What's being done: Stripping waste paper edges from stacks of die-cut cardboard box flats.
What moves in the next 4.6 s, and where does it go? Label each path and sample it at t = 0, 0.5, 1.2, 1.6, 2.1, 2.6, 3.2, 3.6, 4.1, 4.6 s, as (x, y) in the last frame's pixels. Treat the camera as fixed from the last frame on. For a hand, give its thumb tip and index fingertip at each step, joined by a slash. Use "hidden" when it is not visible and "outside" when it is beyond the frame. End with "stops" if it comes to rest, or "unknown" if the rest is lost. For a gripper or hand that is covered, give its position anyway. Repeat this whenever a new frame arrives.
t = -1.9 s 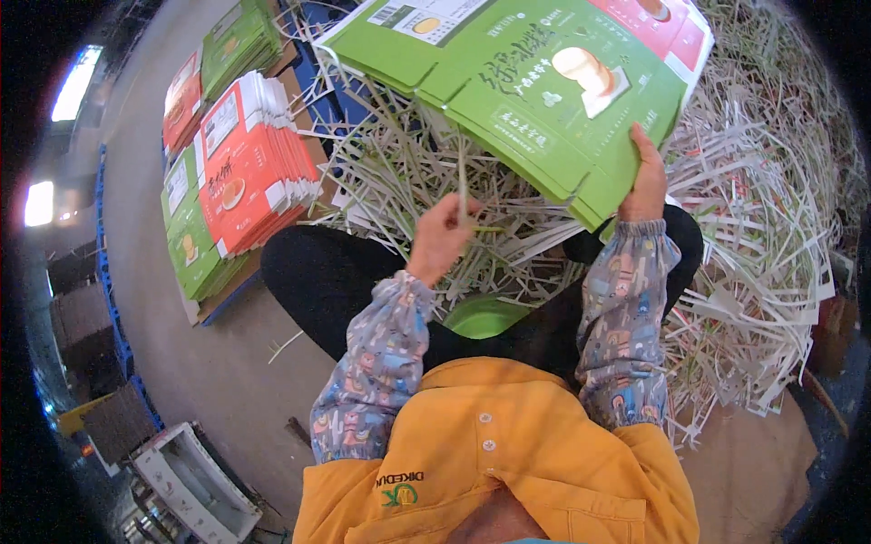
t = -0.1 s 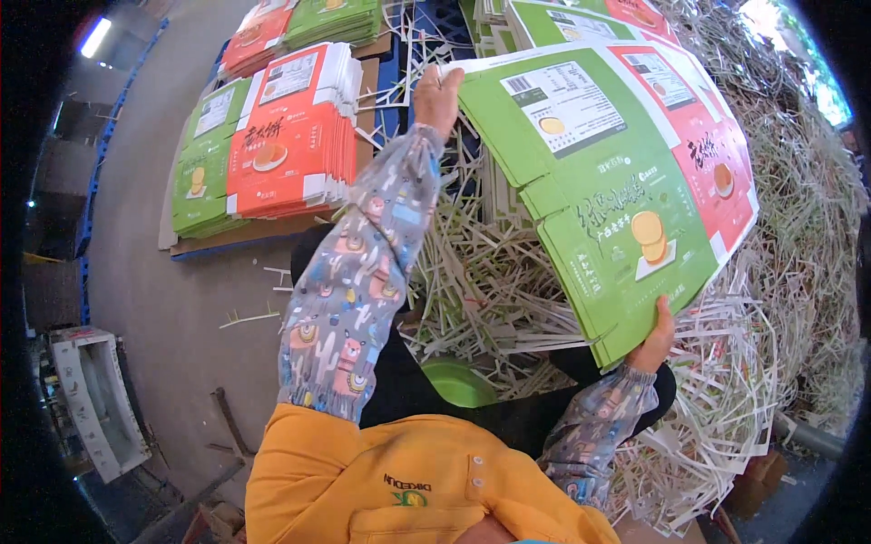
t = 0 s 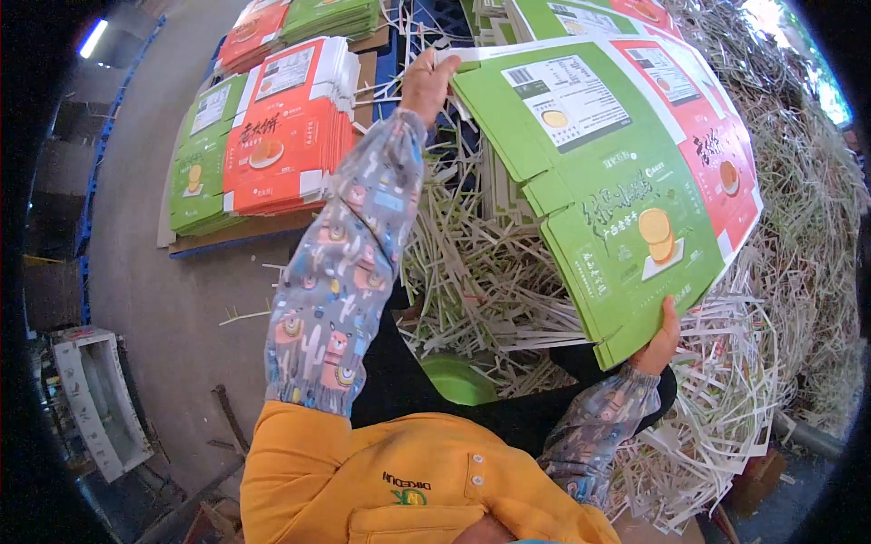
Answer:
stack of green box flats: (599, 184) (605, 190) (607, 202) (605, 201) (544, 167) (525, 161) (523, 156) (510, 157) (456, 158) (469, 156)
stack of red box flats: (694, 133) (698, 132) (694, 134) (703, 141) (697, 166) (684, 163) (713, 163) (681, 158) (671, 144) (661, 150)
white waste edge strip: (504, 50) (490, 62) (481, 56) (419, 62) hidden hidden hidden hidden hidden hidden
bundle of long waste edge strips: hidden hidden hidden hidden (569, 305) (552, 291) (527, 290) (530, 290) (570, 317) hidden
left hand: (456, 61)/(453, 66) (421, 60)/(378, 40) (438, 74)/(439, 76) (418, 97)/(408, 99) (501, 261)/(499, 237) (466, 249)/(467, 225) (436, 219)/(444, 195) (427, 219)/(434, 197) (354, 211)/(366, 183) (376, 211)/(391, 196)
right hand: (672, 302)/(662, 291) (678, 303)/(664, 288) (683, 314)/(670, 294) (680, 315)/(664, 295) (642, 307)/(622, 312) (667, 242)/(658, 233) (683, 243)/(680, 233) (669, 242)/(666, 237) (686, 248)/(681, 236) (658, 182)/(680, 168)

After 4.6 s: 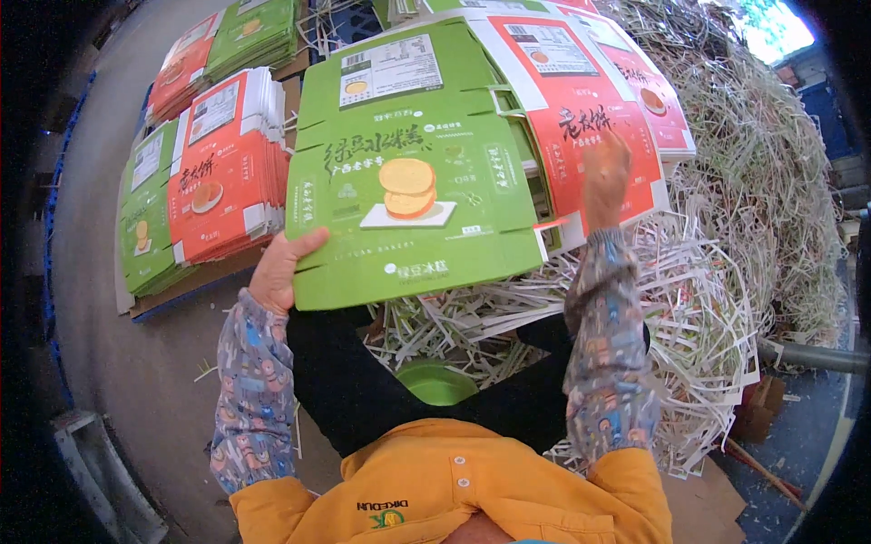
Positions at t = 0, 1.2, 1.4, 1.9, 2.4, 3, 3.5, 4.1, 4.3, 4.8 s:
stack of green box flats: (401, 163) (246, 318) (263, 313) (309, 326) (306, 327) (308, 320) (306, 317) (306, 312) stops
left hand: (322, 234)/(334, 217) (166, 404)/(147, 356) (194, 425)/(174, 378) (271, 418)/(269, 386) (267, 397)/(259, 375) stops
right hand: (589, 151)/(609, 134) (486, 98)/(478, 114) (437, 222)/(407, 253) (385, 303)/(376, 284) (408, 249)/(400, 260) (470, 104)/(481, 109) outside (367, 146)/(371, 156) (369, 136)/(377, 147) (384, 75)/(399, 62)

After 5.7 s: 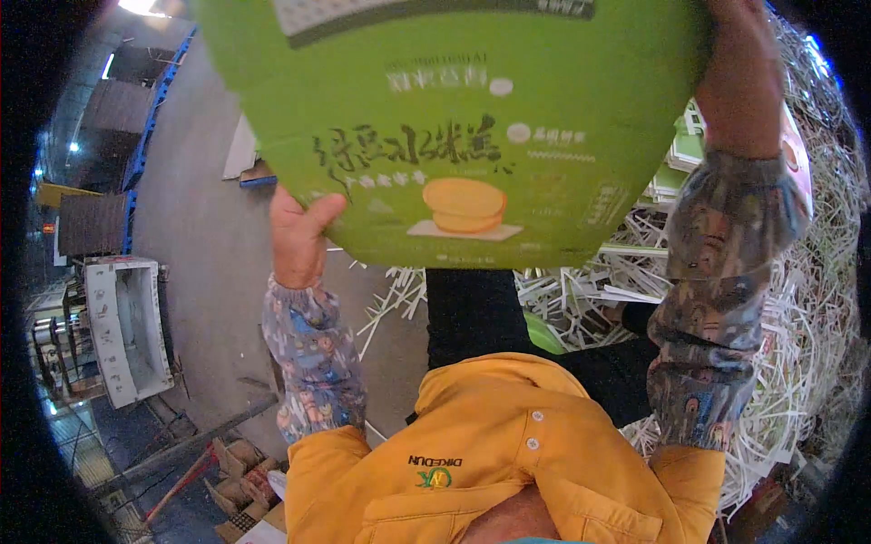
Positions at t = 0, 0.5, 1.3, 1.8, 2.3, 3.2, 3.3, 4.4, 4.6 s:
stack of green box flats: (449, 109) (415, 115) (422, 166) (411, 173) (338, 188) (217, 70) (251, 74) (304, 87) (307, 77)
left hand: (339, 203)/(323, 164) (358, 210)/(333, 178) (362, 213)/(365, 197) (322, 264)/(350, 236) (319, 230)/(307, 211) (214, 104)/(213, 101) (249, 111)/(246, 109) (295, 142)/(283, 146) (308, 124)/(295, 122)

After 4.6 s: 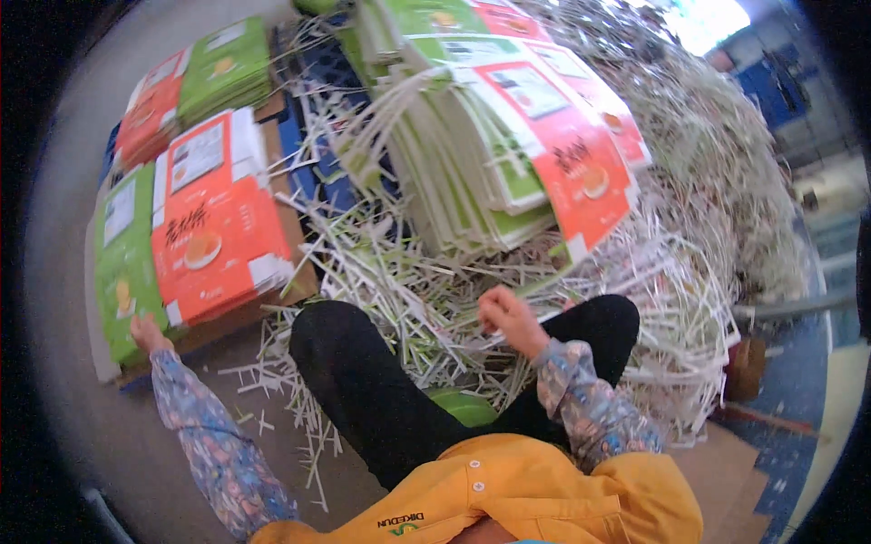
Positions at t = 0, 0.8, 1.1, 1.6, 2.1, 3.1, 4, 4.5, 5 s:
stack of red box flats: (561, 147) (556, 140) (566, 145) (556, 182) (557, 182) (564, 180) (570, 189) (583, 188) (583, 184)
bundle of long waste edge strips: (542, 282) (514, 279) (514, 278) (470, 292) (455, 289) (470, 301) (512, 333) (526, 325) (523, 313)
left hand: (147, 311)/(134, 312) (466, 237)/(465, 228) (499, 245)/(496, 237) (511, 265)/(514, 267) (510, 262)/(511, 258) (541, 267)/(536, 263) (561, 253)/(555, 248) (572, 261)/(566, 253) (569, 255)/(565, 244)
right hand: (489, 303)/(488, 304) (598, 217)/(603, 222) (592, 228)/(593, 224) (556, 273)/(548, 269) (634, 248)/(633, 243) (626, 251)/(617, 244) (631, 256)/(612, 247) (630, 262)/(615, 253) (627, 263)/(611, 261)

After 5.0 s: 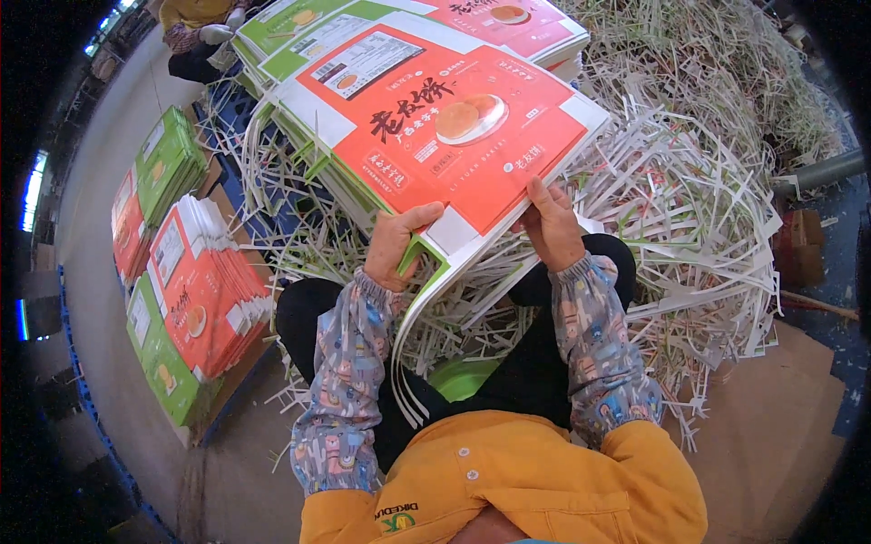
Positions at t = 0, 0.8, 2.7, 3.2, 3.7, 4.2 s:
stack of red box flats: (425, 112) (383, 109) (451, 147) (494, 147) (526, 156) (546, 178)
bundle of long waste edge strips: (438, 283) (524, 250) hidden hidden hidden hidden
green and white waste trim: hidden hidden (331, 135) (344, 149) (352, 153) (324, 154)
left hand: (438, 205)/(439, 191) (392, 194)/(391, 172) (440, 254)/(448, 245) (378, 273)/(374, 273) (344, 227)/(337, 213) (387, 197)/(322, 167)
right hand: (542, 177)/(522, 183) (542, 180)/(540, 180) (525, 220)/(520, 210) (595, 211)/(590, 195) (627, 228)/(625, 207) (645, 261)/(642, 238)

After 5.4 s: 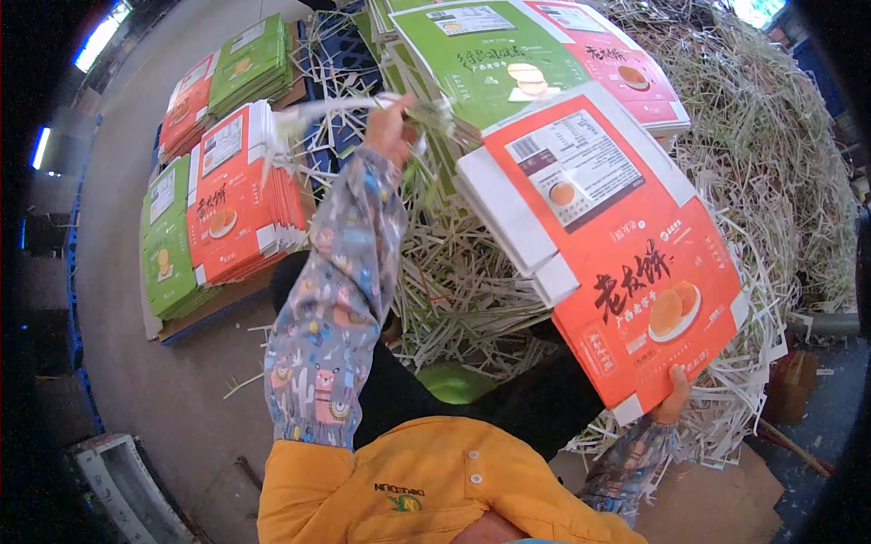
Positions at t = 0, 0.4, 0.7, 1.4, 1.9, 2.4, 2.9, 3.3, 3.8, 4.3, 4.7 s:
stack of red box flats: (612, 252) (584, 270) (599, 246) (560, 260) (551, 262) (545, 264) (514, 281) (510, 256) (373, 260) (348, 242) (340, 243)
green and white waste trim: (381, 106) (470, 33) (397, 47) hidden hidden hidden hidden hidden hidden hidden hidden
white waste border strips: hidden hidden hidden (498, 104) (482, 103) (462, 106) (646, 162) (725, 146) (715, 173) hidden hidden
small white corner scrap: hidden hidden hidden hidden hidden hidden hidden hidden (563, 217) (570, 183) (540, 152)
left hand: (413, 94)/(413, 100) outside (374, 56)/(359, 63) (500, 292)/(491, 268) (486, 296)/(481, 268) (488, 293)/(485, 272) (444, 299)/(453, 280) (364, 282)/(377, 249) (224, 334)/(232, 286) (187, 345)/(187, 310) (192, 343)/(196, 311)
right hand: (673, 368)/(683, 339) (675, 388)/(682, 349) (646, 368)/(654, 339) (566, 432)/(555, 425) (621, 210)/(625, 209) (641, 232)/(642, 235) (701, 227)/(703, 220) (779, 172)/(785, 167) (743, 211)/(751, 198) (561, 206)/(531, 179) (589, 175)/(582, 179)

